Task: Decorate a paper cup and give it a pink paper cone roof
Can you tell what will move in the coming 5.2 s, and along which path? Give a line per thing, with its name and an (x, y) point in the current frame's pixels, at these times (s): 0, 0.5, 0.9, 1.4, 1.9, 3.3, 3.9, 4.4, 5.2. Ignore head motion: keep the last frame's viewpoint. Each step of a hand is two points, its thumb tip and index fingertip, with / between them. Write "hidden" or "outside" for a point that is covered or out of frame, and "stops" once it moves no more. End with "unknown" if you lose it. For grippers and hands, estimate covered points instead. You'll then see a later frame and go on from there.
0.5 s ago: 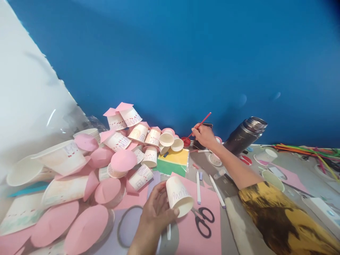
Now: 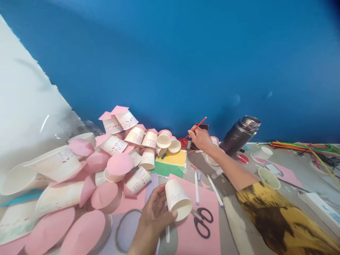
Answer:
white paper cup with purple scribbles: (178, 200) (177, 199) (173, 194) (174, 192) (174, 189) (175, 192) (176, 192) (177, 196) (178, 197)
long red paintbrush: (195, 128) (197, 129) (225, 135) (258, 164) (250, 170) (248, 171) (248, 170) (248, 173) (247, 173)
left hand: (177, 207)/(168, 186) (177, 206)/(168, 185) (167, 194)/(166, 180) (170, 208)/(169, 175) (174, 214)/(163, 176) (175, 218)/(164, 179) (175, 220)/(165, 179) (177, 221)/(167, 181) (179, 223)/(167, 182)
right hand: (189, 131)/(189, 134) (191, 131)/(192, 134) (219, 129)/(216, 135) (247, 161)/(240, 165) (244, 164)/(238, 168) (239, 167)/(231, 171) (241, 166)/(234, 169) (237, 169)/(229, 172) (235, 171)/(227, 173)

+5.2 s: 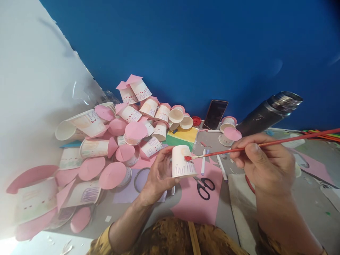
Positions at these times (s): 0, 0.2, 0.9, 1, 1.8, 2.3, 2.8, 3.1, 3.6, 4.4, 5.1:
right hand: (248, 144)/(238, 146) (250, 144)/(240, 146) (252, 144)/(242, 147) (255, 143)/(246, 146) (248, 147)/(239, 150) (244, 148)/(235, 151) stops

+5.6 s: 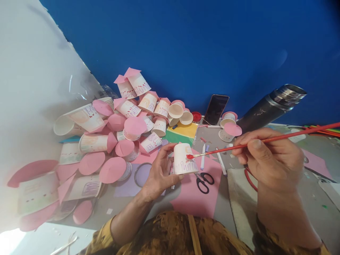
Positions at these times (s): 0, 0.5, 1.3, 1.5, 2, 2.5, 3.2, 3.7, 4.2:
long red paintbrush: (263, 141) (263, 139) (266, 139) (270, 137) (269, 143) (267, 141) (268, 139) (267, 135) (267, 132)
left hand: (184, 177)/(177, 146) (184, 177)/(178, 147) (186, 177)/(179, 147) (186, 177)/(179, 146) (191, 178)/(181, 147) (190, 179)/(180, 147) (192, 181)/(181, 149) stops
right hand: (247, 141)/(239, 144) (243, 141)/(236, 144) (250, 138)/(243, 143) (259, 134)/(252, 139) (244, 143)/(236, 147) (238, 143)/(231, 148) (242, 140)/(238, 145) (238, 137)/(235, 143) (236, 135)/(234, 142)

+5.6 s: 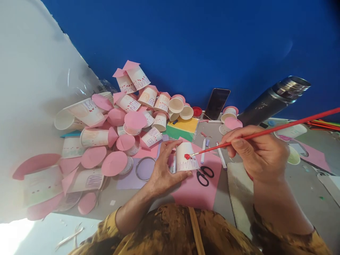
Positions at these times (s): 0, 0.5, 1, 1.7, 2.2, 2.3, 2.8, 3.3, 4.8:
long red paintbrush: (263, 132) (264, 136) (265, 134) (264, 129) (264, 128) (264, 128) (263, 125) (263, 126) (270, 125)
left hand: (191, 172)/(183, 142) (192, 172)/(183, 142) (192, 172)/(183, 143) (191, 172)/(183, 143) (191, 173)/(183, 143) (191, 172)/(183, 143) (192, 172)/(183, 143) (194, 173)/(184, 144) (188, 165)/(183, 142)
right hand: (232, 138)/(226, 142) (234, 142)/(228, 145) (240, 137)/(232, 141) (234, 133)/(230, 138) (236, 131)/(231, 136) (233, 133)/(228, 137) (230, 133)/(227, 138) (228, 134)/(225, 138) (251, 121)/(244, 130)

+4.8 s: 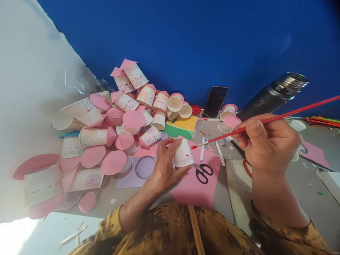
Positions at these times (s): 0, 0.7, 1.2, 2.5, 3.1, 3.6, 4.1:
long red paintbrush: (267, 121) (258, 120) (250, 120) (249, 122) (253, 120) (255, 119) (248, 121)
left hand: (187, 164)/(182, 140) (195, 173)/(178, 136) (196, 177)/(177, 136) stops
right hand: (248, 118)/(241, 126) (222, 130)/(222, 136) (217, 132)/(217, 137) stops

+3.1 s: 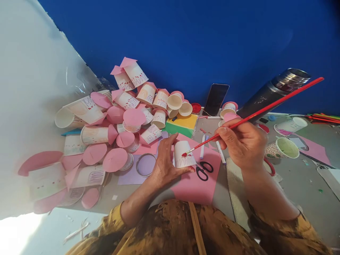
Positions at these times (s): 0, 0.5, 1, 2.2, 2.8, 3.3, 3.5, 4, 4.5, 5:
white paper cup with purple scribbles: (184, 154) (183, 154) (183, 154) (184, 155) (182, 153) (186, 150) (186, 148) (180, 143) stops
long red paintbrush: (252, 116) (254, 115) (247, 117) (244, 116) (209, 149) (214, 146) (216, 144) (271, 113) (251, 128) (250, 129)
left hand: (196, 174)/(177, 134) (196, 173)/(177, 134) (196, 173)/(177, 133) (196, 174)/(178, 134) (192, 179)/(168, 131) (185, 176)/(176, 133) (181, 173)/(178, 135) (177, 161)/(173, 133) (179, 158)/(169, 131) (181, 159)/(171, 132)
right hand: (217, 128)/(217, 133) (218, 127)/(218, 133) (217, 128)/(217, 133) (218, 126)/(217, 131) (191, 167)/(189, 136) (195, 165)/(193, 133) (198, 164)/(196, 128) (280, 109)/(257, 114) (246, 127)/(240, 129) (242, 128)/(236, 130)

